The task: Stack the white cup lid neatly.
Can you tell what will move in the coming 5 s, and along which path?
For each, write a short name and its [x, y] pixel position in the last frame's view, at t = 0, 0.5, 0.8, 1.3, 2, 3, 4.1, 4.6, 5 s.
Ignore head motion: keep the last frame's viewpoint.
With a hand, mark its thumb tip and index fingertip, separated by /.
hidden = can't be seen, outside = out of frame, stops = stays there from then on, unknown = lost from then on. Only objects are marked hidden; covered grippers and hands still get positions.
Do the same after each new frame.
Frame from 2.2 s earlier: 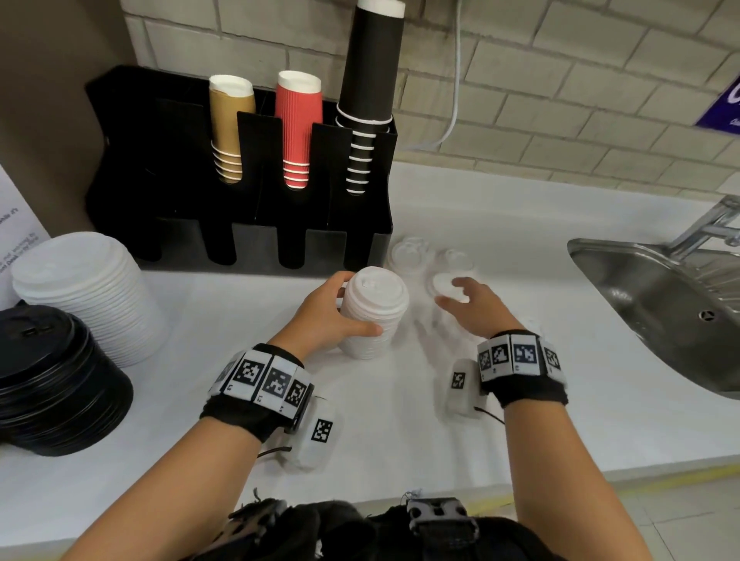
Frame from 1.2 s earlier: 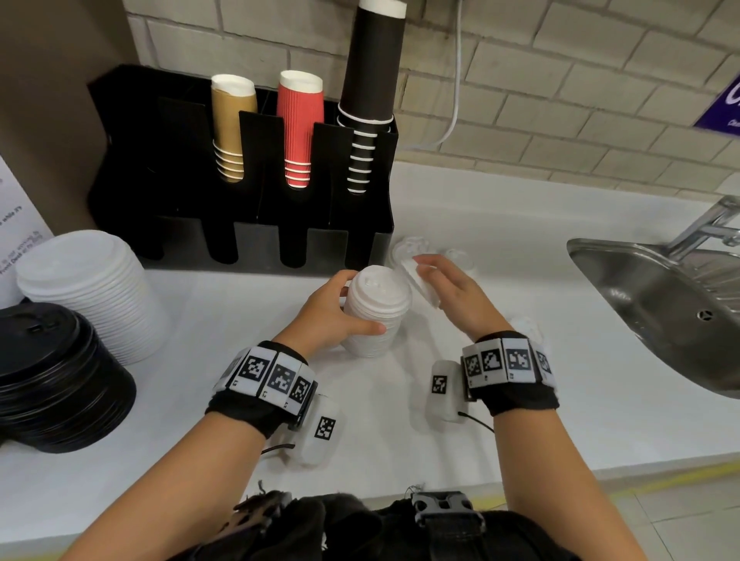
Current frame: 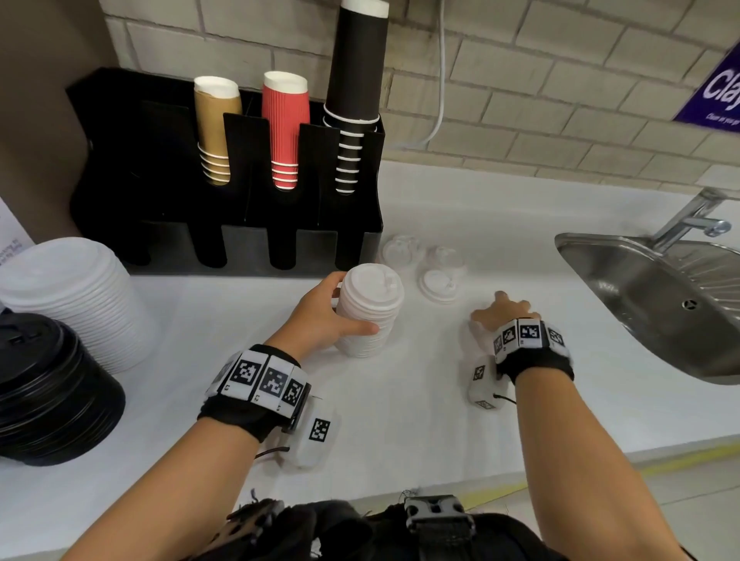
small white cup lid: [482, 303] [450, 283] [384, 270] [373, 280] [374, 276] hidden hidden hidden hidden
small white cup lid: [438, 283] [438, 283] [437, 283] [435, 283] [433, 282] [376, 273] [377, 277] hidden hidden
small white cup lid: [400, 250] [400, 250] [400, 250] [400, 250] [400, 250] [400, 250] [397, 246] [386, 257] [382, 272]
right hand: [477, 315]/[500, 307] [435, 262]/[444, 258] [372, 281]/[373, 252] [362, 309]/[354, 262] [429, 295]/[442, 282] [375, 290]/[376, 264] [394, 258]/[401, 231] [392, 261]/[389, 247] [379, 294]/[384, 253]

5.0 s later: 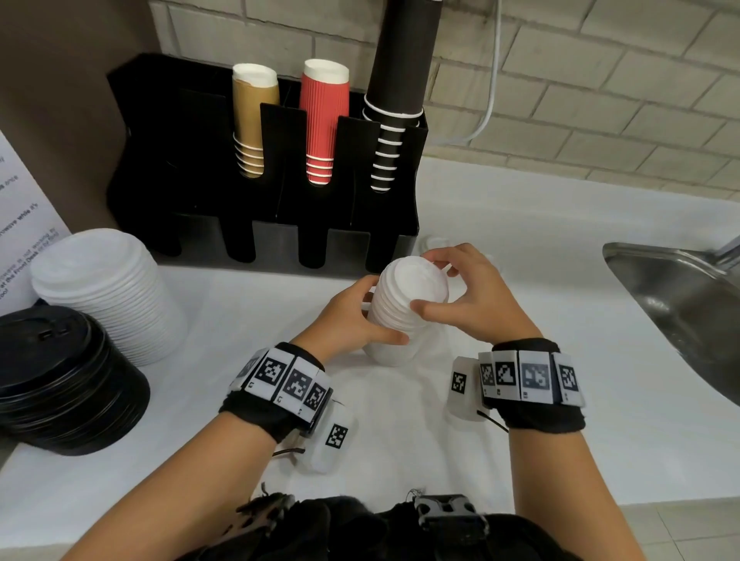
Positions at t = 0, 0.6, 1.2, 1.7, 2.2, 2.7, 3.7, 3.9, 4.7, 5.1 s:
small white cup lid: [435, 244] [435, 244] [442, 240] [448, 237] [420, 267] [416, 282] [415, 281] [415, 281] hidden hidden
small white cup lid: hidden hidden hidden hidden hidden hidden hidden [478, 267] [422, 275] [419, 276]
right hand: [413, 306]/[420, 260] [432, 262]/[441, 245] [433, 268]/[445, 259] [445, 219]/[441, 222] [410, 274]/[415, 239] [401, 303]/[405, 247] [463, 280]/[480, 276] [466, 262]/[486, 253] [404, 291]/[416, 237] [403, 307]/[402, 245]

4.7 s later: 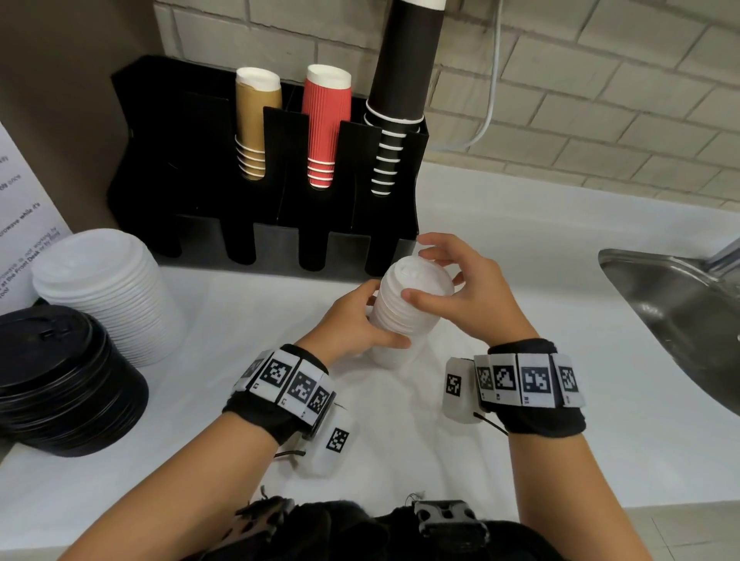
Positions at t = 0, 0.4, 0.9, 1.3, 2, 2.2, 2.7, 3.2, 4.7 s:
stack of small white lids: [405, 312] [408, 313] [422, 289] [421, 286] [387, 279] stops
small white cup lid: [422, 279] [419, 279] [431, 253] [432, 246] hidden hidden hidden hidden hidden
small bunch of white lids: hidden hidden hidden hidden [285, 273] [272, 281] [259, 284] [233, 162] [215, 236]
left hand: [410, 342]/[396, 286] [416, 337]/[400, 282] [420, 303]/[391, 255] [359, 285]/[346, 262] [271, 234]/[303, 238] [256, 233]/[294, 240] [242, 241]/[289, 247] [240, 257]/[256, 262] [269, 278]/[283, 279]
right hand: [405, 295]/[417, 241] [403, 310]/[403, 249] [418, 286]/[409, 236] [419, 280]/[412, 231] [278, 283]/[271, 223] [264, 296]/[259, 237] [238, 320]/[242, 247] [227, 200]/[239, 138] [398, 276]/[434, 235]

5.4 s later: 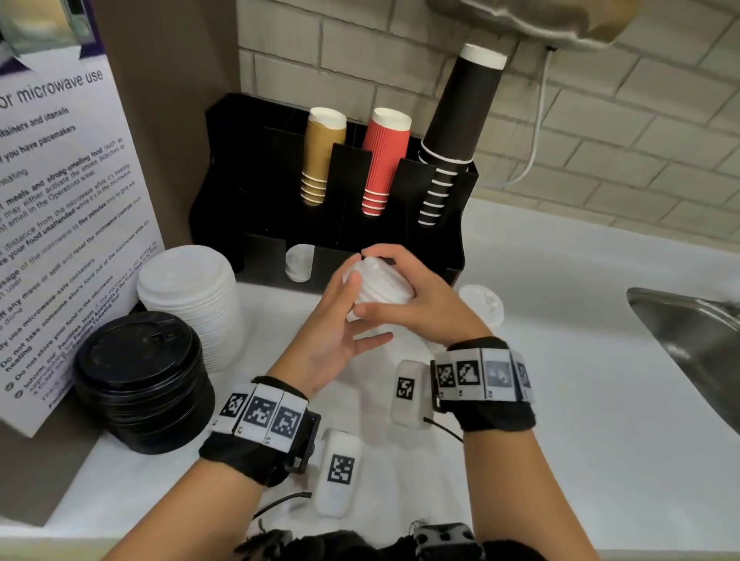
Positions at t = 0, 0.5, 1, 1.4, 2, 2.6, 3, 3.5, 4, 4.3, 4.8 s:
small bunch of white lids: [379, 286] [351, 298] [352, 298] [354, 290] [344, 290] [298, 208] [304, 216] [294, 300] [298, 297] [309, 286] [307, 284]
small white cup lid: hidden hidden hidden hidden hidden hidden hidden hidden [307, 203] [315, 263] [311, 278]
left hand: [361, 273]/[371, 256] [340, 269]/[355, 264] [340, 269]/[362, 267] [333, 264]/[348, 264] [333, 265]/[346, 258] [318, 288]/[327, 293] [297, 256]/[292, 254] [308, 279]/[293, 278] [304, 274]/[300, 272] [280, 253]/[310, 253] [281, 244]/[317, 248]
right hand: [356, 309]/[360, 257] [343, 316]/[340, 261] [344, 318]/[343, 260] [338, 319]/[345, 253] [339, 321]/[339, 257] [298, 233]/[292, 187] [299, 237]/[289, 194] [297, 245]/[299, 241] [310, 187]/[298, 180] [322, 248]/[298, 240] [306, 298]/[281, 252]

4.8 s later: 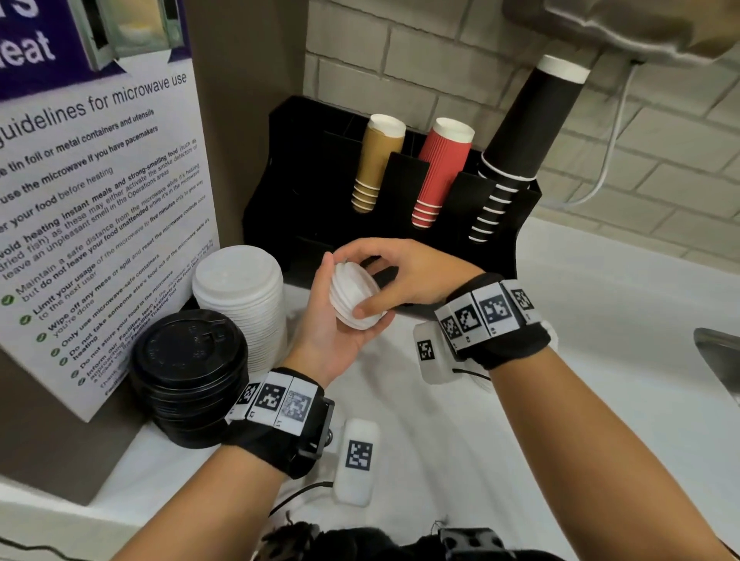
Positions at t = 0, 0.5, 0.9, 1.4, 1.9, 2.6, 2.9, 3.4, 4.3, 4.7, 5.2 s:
small bunch of white lids: [355, 296] [362, 298] [361, 298] [356, 281] [336, 239] [347, 255] [353, 263] stops
small bunch of white lids: hidden hidden hidden hidden hidden hidden hidden [526, 322] [424, 298] [420, 302] [416, 231]
left hand: [334, 253]/[366, 258] [336, 250]/[377, 260] [331, 248]/[378, 256] [325, 243]/[372, 249] [337, 278]/[358, 292] [339, 283]/[362, 299] [344, 279]/[363, 293] [368, 285]/[382, 294] [436, 329]/[418, 262] [438, 343]/[417, 270] [392, 310]/[384, 284]
right hand: [353, 311]/[332, 261] [368, 310]/[341, 265] [362, 318]/[339, 264] [353, 311]/[334, 252] [342, 268]/[335, 221] [342, 274]/[341, 235] [347, 239]/[357, 210] [498, 328]/[525, 302] [412, 305]/[415, 271] [414, 323]/[414, 275] [399, 241]/[419, 202]

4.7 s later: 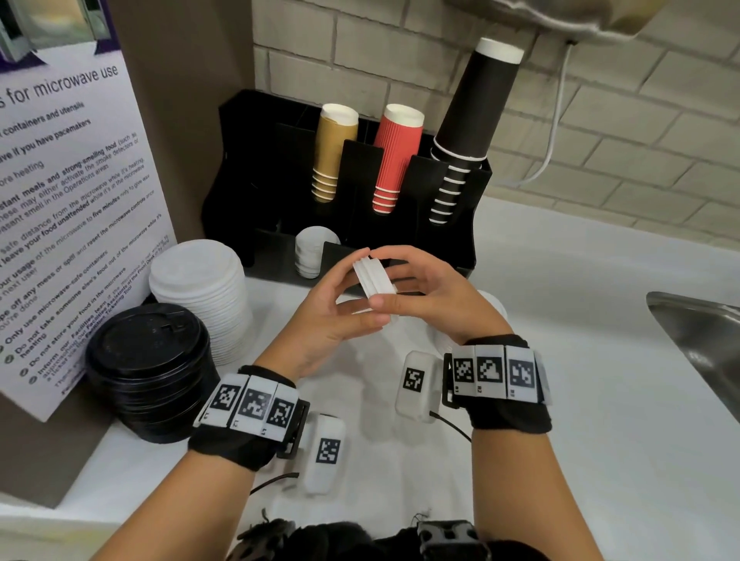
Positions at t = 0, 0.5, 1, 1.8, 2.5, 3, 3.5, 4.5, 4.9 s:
small bunch of white lids: [375, 279] [366, 212] [304, 231] [316, 235] stops
small bunch of white lids: hidden hidden hidden hidden [471, 307] [394, 270] [366, 272] [366, 275] [345, 207]
left hand: [393, 316]/[372, 250] [353, 291]/[344, 267] [345, 299]/[348, 294] [341, 294]/[344, 289] [349, 293]/[355, 285] [409, 315]/[382, 246] [383, 308]/[364, 247] [386, 316]/[361, 250] [350, 279]/[324, 247]
right hand: [369, 299]/[369, 255] [352, 222]/[370, 184] [309, 249]/[312, 212] [336, 206]/[352, 185] [451, 325]/[468, 285] [374, 289]/[381, 245] [360, 293]/[357, 246] [356, 297]/[359, 252] [331, 220]/[344, 180]

